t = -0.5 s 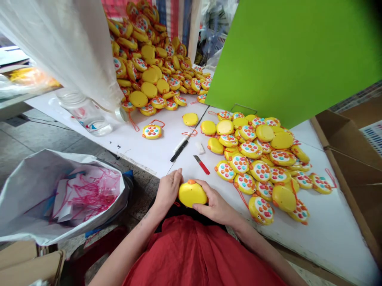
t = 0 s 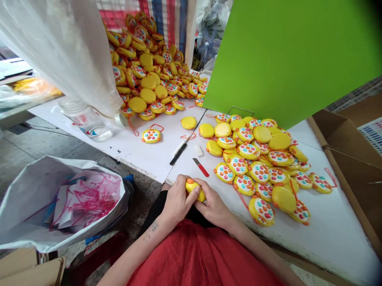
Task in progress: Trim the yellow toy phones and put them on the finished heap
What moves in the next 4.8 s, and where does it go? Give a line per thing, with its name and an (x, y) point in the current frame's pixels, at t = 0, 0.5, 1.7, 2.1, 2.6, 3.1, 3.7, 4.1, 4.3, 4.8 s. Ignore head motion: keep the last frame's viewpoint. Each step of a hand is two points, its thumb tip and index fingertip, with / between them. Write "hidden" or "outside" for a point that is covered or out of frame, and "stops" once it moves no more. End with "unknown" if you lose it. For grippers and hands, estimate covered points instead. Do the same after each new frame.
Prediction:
yellow toy phone: (195, 190) (196, 191) (200, 179) (202, 173) (191, 184) stops
left hand: (198, 187)/(194, 184) (183, 180)/(182, 168) (176, 175)/(178, 155) (194, 179)/(190, 165) (190, 177)/(191, 170) (183, 173)/(186, 168) (196, 186)/(185, 166) (188, 179)/(186, 170) (189, 179)/(186, 170) (199, 193)/(186, 166)
right hand: (196, 199)/(190, 181) (195, 200)/(195, 180) (216, 170)/(201, 169) (216, 167)/(202, 167) (197, 178)/(191, 174) (199, 180)/(197, 168) (203, 179)/(196, 168) (201, 180)/(194, 170) (199, 182)/(194, 171) (201, 180)/(194, 173)

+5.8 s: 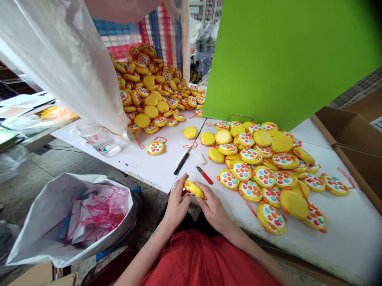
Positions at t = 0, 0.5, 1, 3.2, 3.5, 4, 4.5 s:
yellow toy phone: (195, 189) (194, 191) (198, 192) (271, 146) stops
yellow toy phone: (156, 148) (156, 148) (156, 148) (197, 193) (199, 191) (197, 192) (199, 188)
left hand: (188, 195)/(189, 175) (202, 200)/(186, 173) (192, 189)/(188, 172) (195, 187)/(194, 179) (202, 199)/(196, 176) (197, 188)/(196, 177) (200, 188)/(194, 173)
right hand: (198, 198)/(195, 183) (204, 188)/(199, 178) (200, 189)/(197, 181) (205, 191)/(202, 182) (205, 194)/(203, 185) (206, 187)/(201, 177) (210, 183)/(201, 174)

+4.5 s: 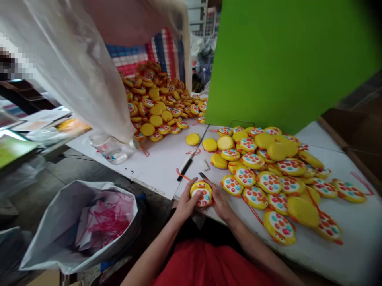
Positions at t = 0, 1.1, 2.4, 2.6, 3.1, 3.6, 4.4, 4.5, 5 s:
yellow toy phone: (201, 194) (201, 194) (183, 205) (187, 203) stops
red-handled knife: (203, 176) (203, 176) (200, 188) (201, 193) (201, 196) stops
left hand: (203, 194)/(198, 179) (191, 184)/(196, 179) (189, 187)/(192, 193) (198, 188)/(197, 191) stops
right hand: (213, 189)/(205, 180) (208, 193)/(205, 181) (206, 189)/(202, 189) (210, 193)/(204, 194) (211, 197)/(201, 196) (208, 198)/(205, 200) (205, 196)/(206, 200) stops

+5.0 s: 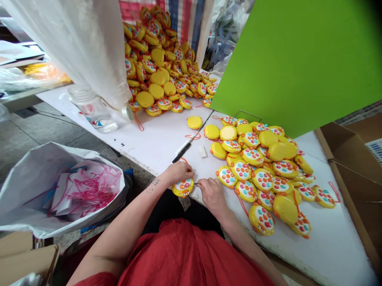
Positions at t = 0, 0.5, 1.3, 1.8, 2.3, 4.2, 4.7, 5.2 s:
yellow toy phone: (183, 186) (182, 186) (183, 186) (183, 186) (198, 176) (239, 128) (243, 131) (243, 131)
red-handled knife: (197, 184) (197, 181) (196, 181) (205, 181) (214, 181) stops
yellow toy phone: hidden hidden hidden hidden hidden hidden (187, 102) (182, 118)
left hand: (193, 173)/(191, 175) (192, 174)/(191, 176) (193, 174)/(191, 176) (192, 171)/(189, 174) (188, 161)/(193, 159) (227, 127)/(241, 118) (184, 108)/(184, 101) (172, 124)/(180, 116)
right hand: (199, 182)/(198, 186) (199, 181)/(198, 185) (201, 182)/(198, 186) (211, 178)/(203, 167) (200, 179)/(205, 163) unknown

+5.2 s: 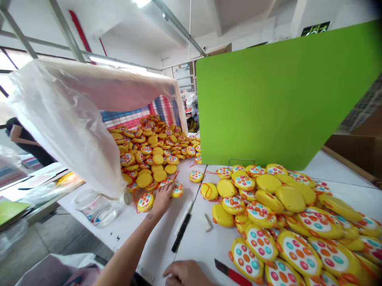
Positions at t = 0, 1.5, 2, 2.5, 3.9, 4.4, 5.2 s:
yellow toy phone: (165, 185) outside outside (234, 240) stops
yellow toy phone: (176, 190) (161, 211) (161, 211) (163, 205) (185, 261) (184, 264) (186, 264)
left hand: (170, 197)/(176, 186) (174, 264)/(168, 242) (183, 279)/(167, 241) (168, 213)/(167, 200) (177, 256)/(179, 238) (181, 257)/(181, 238) outside/(177, 232)

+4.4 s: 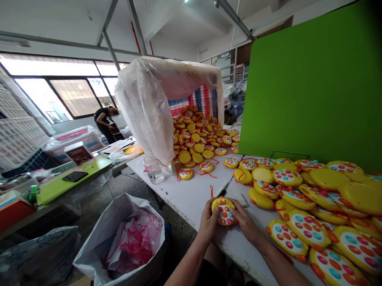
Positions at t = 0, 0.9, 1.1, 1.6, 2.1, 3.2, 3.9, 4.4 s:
yellow toy phone: (224, 211) (225, 213) (224, 213) (225, 213) (284, 174) stops
yellow toy phone: (186, 173) (186, 173) (186, 173) (186, 173) (186, 173) (189, 172) (229, 208) (230, 209)
left hand: (221, 208)/(219, 199) (235, 230)/(215, 195) (234, 225)/(215, 196) (229, 221)/(215, 196) (208, 195)/(209, 184) (189, 173)/(187, 167) (223, 206)/(220, 195) (233, 217)/(221, 193)
right hand: (229, 206)/(223, 199) (227, 209)/(224, 200) (229, 206)/(223, 199) (227, 208)/(223, 199) (285, 178)/(289, 167) (234, 214)/(226, 212) (232, 220)/(227, 197) (238, 205)/(232, 196)

